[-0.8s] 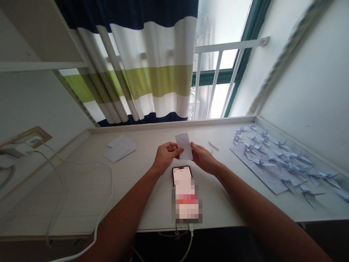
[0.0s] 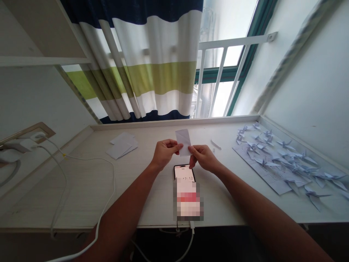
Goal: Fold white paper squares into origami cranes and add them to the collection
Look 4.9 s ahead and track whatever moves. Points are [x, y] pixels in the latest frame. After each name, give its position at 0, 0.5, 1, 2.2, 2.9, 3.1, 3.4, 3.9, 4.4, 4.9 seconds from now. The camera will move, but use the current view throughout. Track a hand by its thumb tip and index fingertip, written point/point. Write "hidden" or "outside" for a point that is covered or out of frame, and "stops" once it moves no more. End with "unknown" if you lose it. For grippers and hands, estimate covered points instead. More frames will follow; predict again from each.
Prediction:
white origami paper square: [184, 142] [187, 146] [190, 151] [187, 141] [185, 142] [184, 143] [184, 147] [186, 152] [186, 152] [183, 151]
left hand: [185, 145]/[180, 145] [186, 147]/[184, 149] [191, 154]/[187, 153] [179, 140]/[176, 144] [180, 143]/[178, 138] [180, 143]/[178, 137] [179, 143]/[178, 142] [182, 146]/[182, 146] [185, 148]/[185, 149] [180, 144]/[178, 147]
right hand: [188, 145]/[188, 158] [191, 142]/[191, 154] [193, 140]/[196, 154] [194, 141]/[196, 143] [193, 143]/[192, 139] [193, 142]/[192, 139] [193, 142]/[192, 143] [188, 148]/[185, 143] [186, 149]/[186, 150] [193, 144]/[193, 149]

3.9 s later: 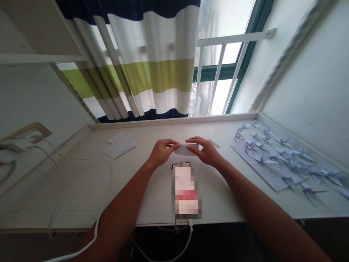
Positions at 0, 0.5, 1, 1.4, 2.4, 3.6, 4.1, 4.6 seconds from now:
left hand: [180, 144]/[180, 145] [184, 147]/[184, 148] [179, 142]/[176, 145] [182, 146]/[181, 147] [184, 149]/[184, 150] [185, 145]/[184, 145] [189, 150]/[187, 150] [191, 153]/[189, 156]
right hand: [187, 146]/[184, 141] [185, 147]/[185, 149] [192, 142]/[191, 147] [188, 145]/[187, 150] [187, 148]/[185, 149] [185, 145]/[187, 143] stops

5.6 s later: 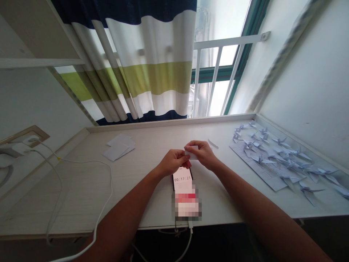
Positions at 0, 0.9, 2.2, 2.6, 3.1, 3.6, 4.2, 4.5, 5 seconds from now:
white origami paper square: [188, 152] [182, 149] [179, 147] [179, 145] [180, 149] [182, 150] stops
left hand: [192, 156]/[189, 162] [182, 145]/[183, 147] [182, 149]/[178, 144] [184, 150]/[180, 142] [184, 153]/[182, 150] [186, 153]/[184, 151] [187, 150]/[187, 151] stops
right hand: [184, 147]/[185, 149] [184, 145]/[187, 153] [184, 153]/[181, 151] [185, 152]/[183, 152] [185, 156]/[182, 155] [184, 149]/[186, 152] [185, 147]/[187, 149] [185, 148]/[187, 149] [185, 148]/[187, 146]

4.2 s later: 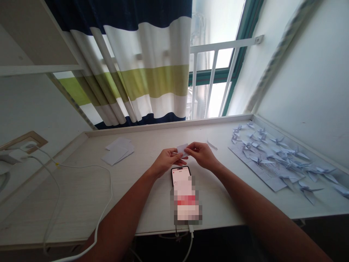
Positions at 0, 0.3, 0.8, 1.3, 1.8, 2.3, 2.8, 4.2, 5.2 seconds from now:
white origami paper square: [183, 151] [183, 151] [181, 150] [181, 150] [180, 148] [179, 148] [180, 150] [186, 157] [187, 158]
left hand: [186, 153]/[186, 153] [187, 155]/[187, 154] [187, 154]/[186, 153] [187, 155]/[187, 153] [185, 151]/[187, 152] [185, 151]/[187, 150] [186, 153]/[187, 152] [190, 162]/[185, 167] [187, 158]/[187, 164]

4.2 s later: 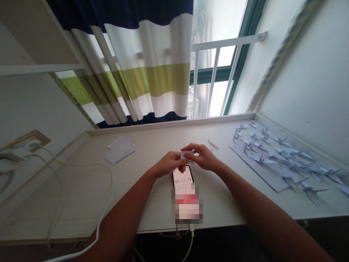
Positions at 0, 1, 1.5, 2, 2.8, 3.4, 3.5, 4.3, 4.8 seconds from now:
white origami paper square: [186, 156] [187, 157] [187, 154] [185, 149] [185, 149] [188, 151] [187, 151] [186, 150] [184, 147]
left hand: [190, 161]/[185, 166] [188, 157]/[188, 163] [189, 155]/[189, 160] [188, 151]/[189, 156] [190, 152]/[190, 154] [189, 151]/[192, 158] [191, 154]/[193, 158] [191, 154]/[192, 158] [189, 151]/[189, 154]
right hand: [184, 154]/[180, 151] [186, 151]/[186, 153] [190, 143]/[186, 145] [183, 151]/[183, 141] [185, 153]/[183, 141] [187, 147]/[187, 142] [187, 146]/[187, 141] [185, 147]/[189, 153] [188, 143]/[188, 146]

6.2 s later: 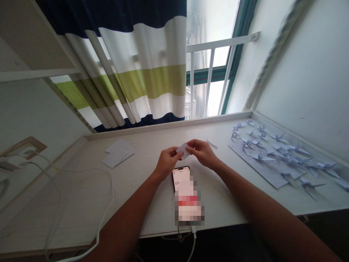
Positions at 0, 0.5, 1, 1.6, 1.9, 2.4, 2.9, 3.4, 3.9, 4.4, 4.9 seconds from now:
left hand: [185, 152]/[186, 149] [184, 149]/[184, 148] [184, 149]/[186, 149] [187, 153]/[188, 150] [185, 151]/[185, 149] [184, 150]/[184, 151] [185, 150]/[184, 152] [188, 153]/[187, 154] [189, 153]/[188, 156] [182, 146]/[183, 150] [181, 146]/[183, 149]

